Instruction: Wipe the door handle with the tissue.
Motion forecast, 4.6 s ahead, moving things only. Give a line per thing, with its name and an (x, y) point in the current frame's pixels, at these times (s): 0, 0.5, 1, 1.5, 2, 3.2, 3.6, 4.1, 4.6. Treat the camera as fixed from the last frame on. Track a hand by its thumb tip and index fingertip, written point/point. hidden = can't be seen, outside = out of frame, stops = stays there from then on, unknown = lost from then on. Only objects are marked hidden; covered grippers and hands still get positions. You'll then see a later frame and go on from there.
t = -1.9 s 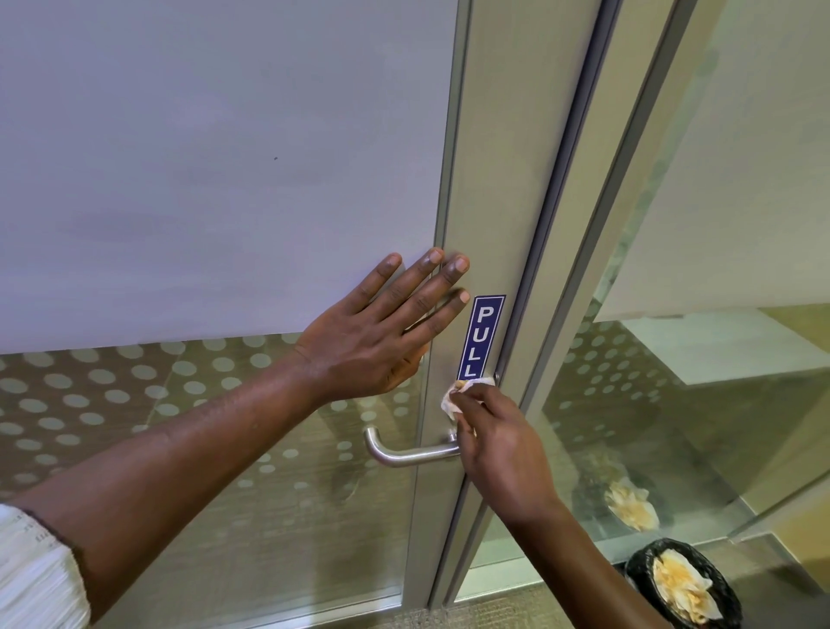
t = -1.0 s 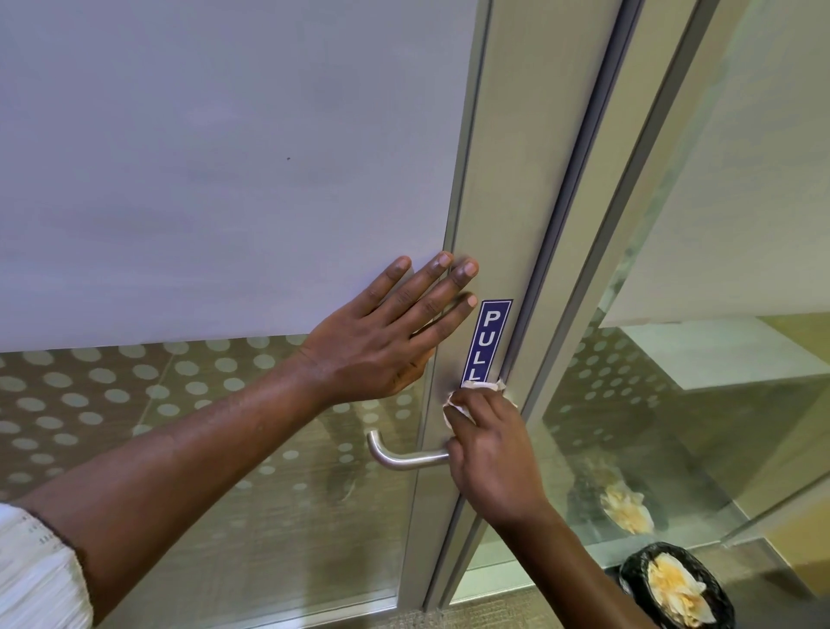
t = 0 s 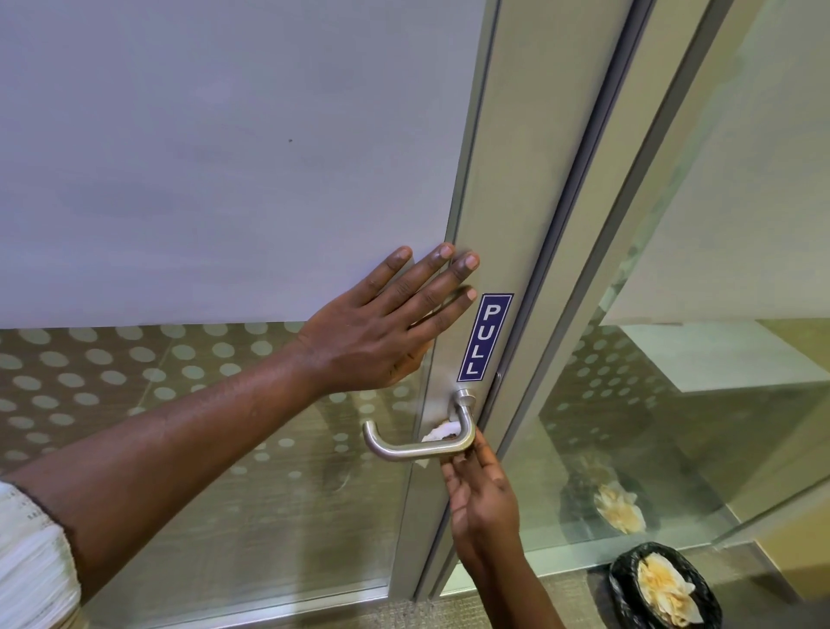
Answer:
stained white tissue: (442, 434) (432, 414) (443, 382) (437, 428) (464, 431) (463, 396) (455, 398) (467, 433) (437, 427)
right hand: (454, 455)/(458, 427) (395, 470)/(421, 419) (379, 419)/(426, 375) (412, 478)/(429, 434) (456, 469)/(458, 430) (483, 418)/(460, 389) (467, 419)/(444, 398) (478, 451)/(477, 406) (447, 438)/(444, 420)

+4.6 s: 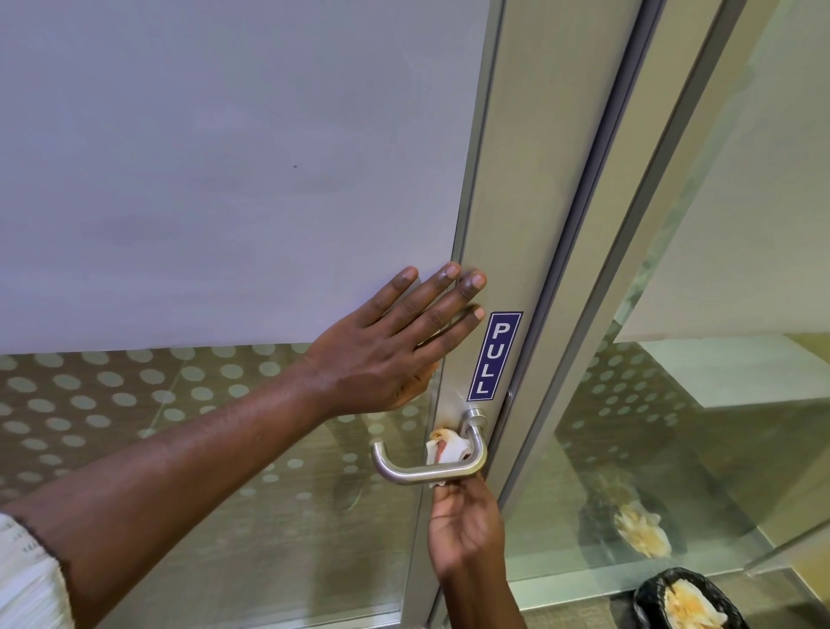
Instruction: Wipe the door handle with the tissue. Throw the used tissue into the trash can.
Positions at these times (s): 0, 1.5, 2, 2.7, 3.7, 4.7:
stained white tissue: (447, 449) (416, 494) (379, 458) (488, 469) outside outside
left hand: (430, 341)/(472, 290) (433, 340)/(473, 288) (433, 340)/(472, 290) (433, 345)/(470, 291) (723, 479)/(749, 416) outside
right hand: (457, 461)/(454, 441) (415, 505)/(412, 474) (374, 455)/(374, 440) (478, 470)/(472, 449) outside outside

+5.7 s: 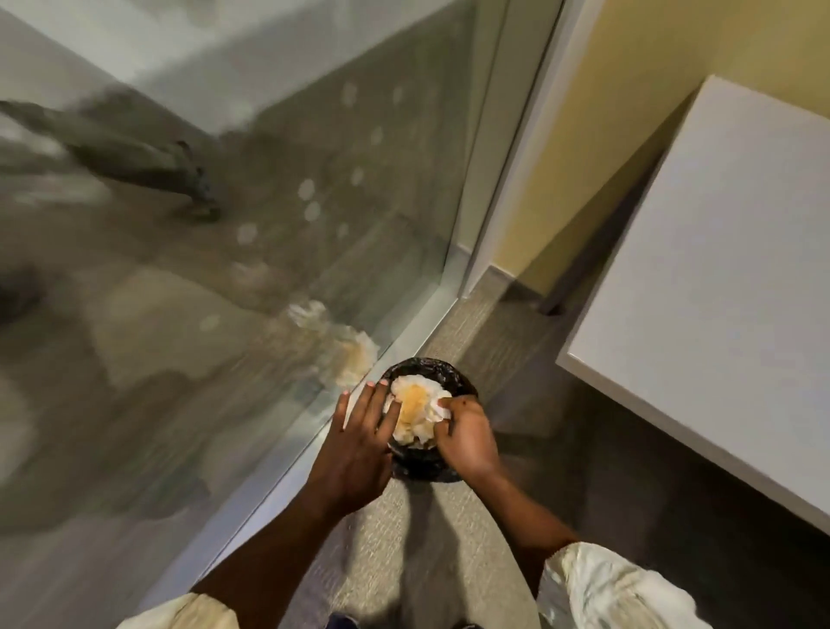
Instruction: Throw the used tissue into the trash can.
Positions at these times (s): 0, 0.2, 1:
right hand: (444, 422)/(441, 407) (423, 430)/(430, 413) (414, 423)/(420, 415)

